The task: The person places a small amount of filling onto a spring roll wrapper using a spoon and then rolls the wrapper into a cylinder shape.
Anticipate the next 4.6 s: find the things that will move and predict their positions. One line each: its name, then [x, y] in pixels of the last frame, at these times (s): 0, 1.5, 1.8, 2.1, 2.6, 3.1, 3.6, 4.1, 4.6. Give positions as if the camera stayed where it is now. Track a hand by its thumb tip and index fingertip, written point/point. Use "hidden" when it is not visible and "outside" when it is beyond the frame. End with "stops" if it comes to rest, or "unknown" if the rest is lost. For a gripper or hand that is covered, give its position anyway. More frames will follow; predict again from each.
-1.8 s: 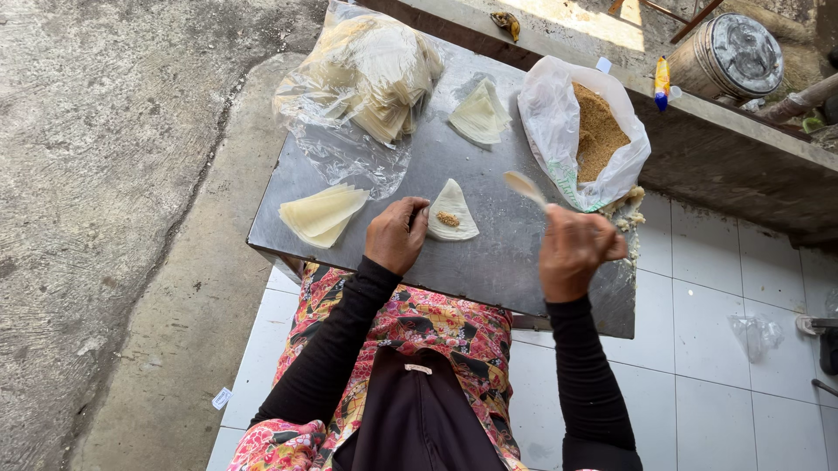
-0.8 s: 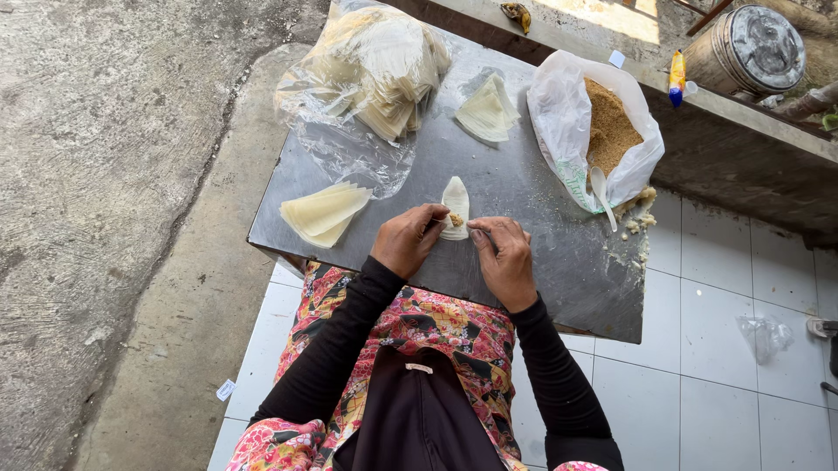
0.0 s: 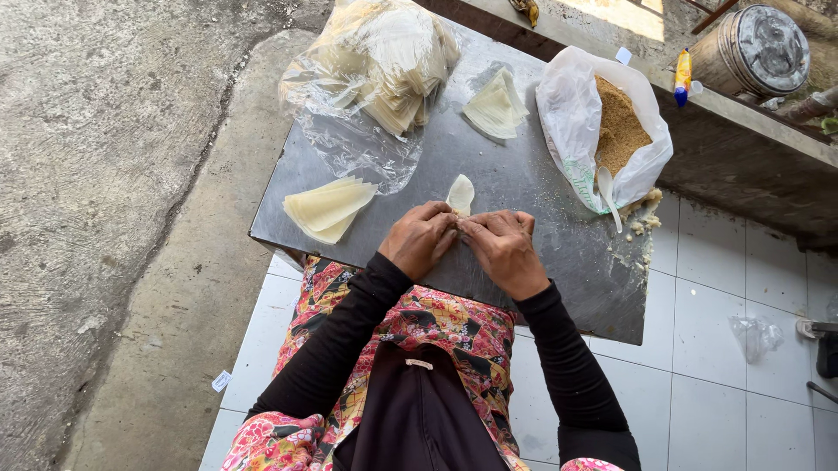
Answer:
triangular spring roll wrapper: [460, 204] [465, 218] [464, 216] [464, 217] [465, 212] [467, 203] [471, 190] [468, 178] [474, 171]
left hand: [452, 232]/[453, 219] [454, 235]/[453, 227] [454, 229]/[450, 223] [453, 229]/[450, 219] [455, 217]/[448, 211] [451, 203]/[447, 201] stops
right hand: [468, 237]/[463, 222] [463, 237]/[467, 230] [462, 241]/[467, 229] [466, 231]/[468, 222] [467, 224]/[472, 215] [481, 232]/[475, 201] [494, 191]/[481, 161] [491, 198]/[477, 170] [482, 183]/[482, 157]

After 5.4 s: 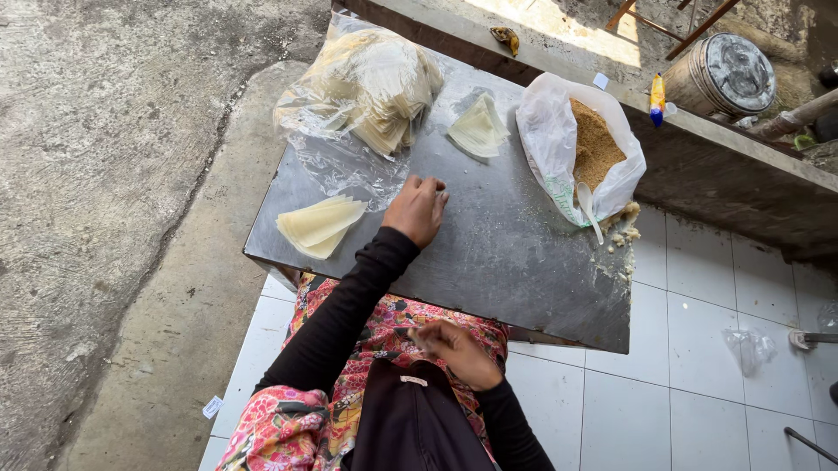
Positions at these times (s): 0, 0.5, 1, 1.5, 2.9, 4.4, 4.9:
triangular spring roll wrapper: [478, 128] [480, 131] [472, 175] [466, 200] [456, 217] stops
left hand: [444, 195]/[437, 189] [463, 140]/[446, 128] [449, 173]/[442, 172] [440, 200]/[436, 196] [426, 220]/[423, 214] [430, 222]/[430, 212] [437, 228]/[438, 217]
right hand: [426, 341]/[419, 338] [478, 356]/[467, 331] [589, 238]/[598, 225] [585, 240]/[598, 232] [596, 212]/[593, 215] [607, 220]/[611, 214] [480, 243]/[477, 232]

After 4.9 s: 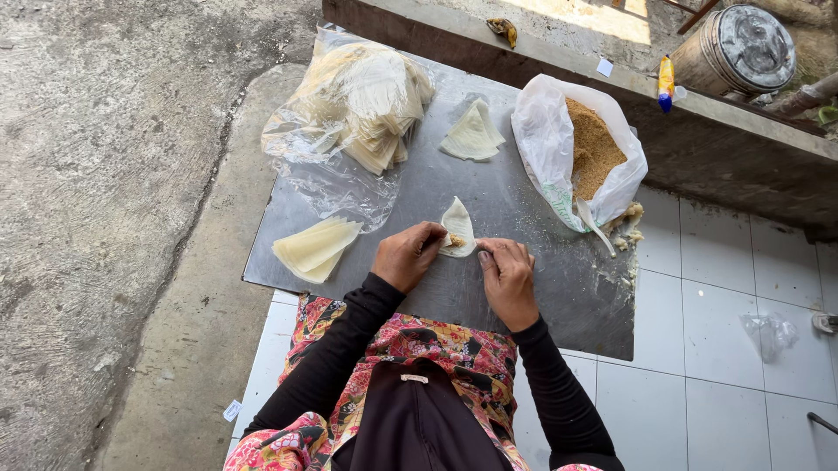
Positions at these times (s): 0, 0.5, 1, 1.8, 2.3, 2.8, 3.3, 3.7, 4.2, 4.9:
triangular spring roll wrapper: [456, 232] [457, 227] [456, 223] [458, 229] [459, 227] [456, 227] [459, 225] [459, 221] [462, 215] [464, 202]
left hand: [440, 240]/[440, 229] [446, 242]/[448, 229] [449, 253]/[449, 235] [444, 245]/[446, 235] [450, 238]/[444, 228] [448, 241]/[442, 235] [449, 231]/[443, 225] [452, 231]/[445, 223] [450, 216]/[444, 208] [448, 215]/[443, 207]
right hand: [483, 253]/[480, 242] [462, 247]/[467, 239] [463, 255]/[459, 236] [466, 244]/[465, 238] [459, 252]/[463, 241] [454, 248]/[461, 233] [457, 241]/[462, 226] [462, 232]/[463, 222] [476, 234]/[469, 212] [481, 204]/[475, 188]

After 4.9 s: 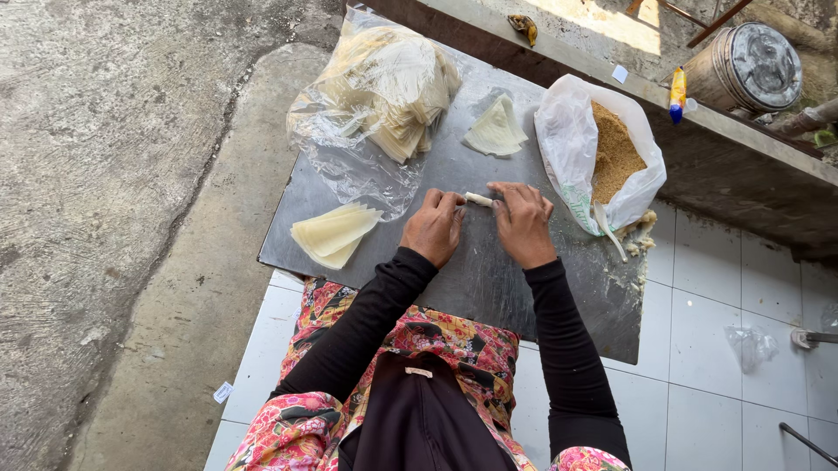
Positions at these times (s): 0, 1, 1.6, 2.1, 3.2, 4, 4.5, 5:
white plastic spoon: [606, 226] [606, 226] [606, 226] [606, 226] [588, 185] [579, 198] [476, 242] [491, 237]
triangular spring roll wrapper: [479, 199] [490, 231] hidden hidden hidden hidden hidden hidden
triangular spring roll wrapper: [495, 130] [495, 130] [495, 130] [491, 167] [467, 243] stops
left hand: [463, 212]/[458, 203] [475, 220]/[470, 214] [473, 133]/[456, 121] [473, 158]/[463, 160] [441, 239]/[434, 234] [438, 236]/[433, 231] stops
right hand: [496, 203]/[491, 186] [489, 234]/[491, 224] [442, 324]/[448, 306] [561, 298]/[564, 280] [594, 194]/[602, 193] [590, 215]/[592, 212] [495, 255]/[492, 244] [508, 251]/[511, 245]

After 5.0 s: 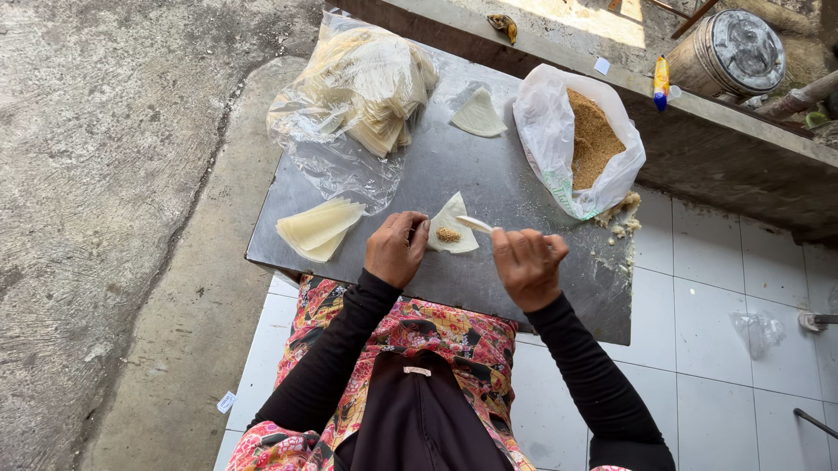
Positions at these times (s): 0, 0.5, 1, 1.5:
white plastic spoon: [477, 225] [598, 183] [583, 180] [583, 180]
left hand: [425, 223]/[421, 219] [428, 228]/[427, 219] [437, 238]/[437, 227] [441, 244]/[443, 230]
right hand: [497, 241]/[499, 234] [608, 198]/[618, 191] [481, 252]/[477, 242] [459, 244]/[462, 238]

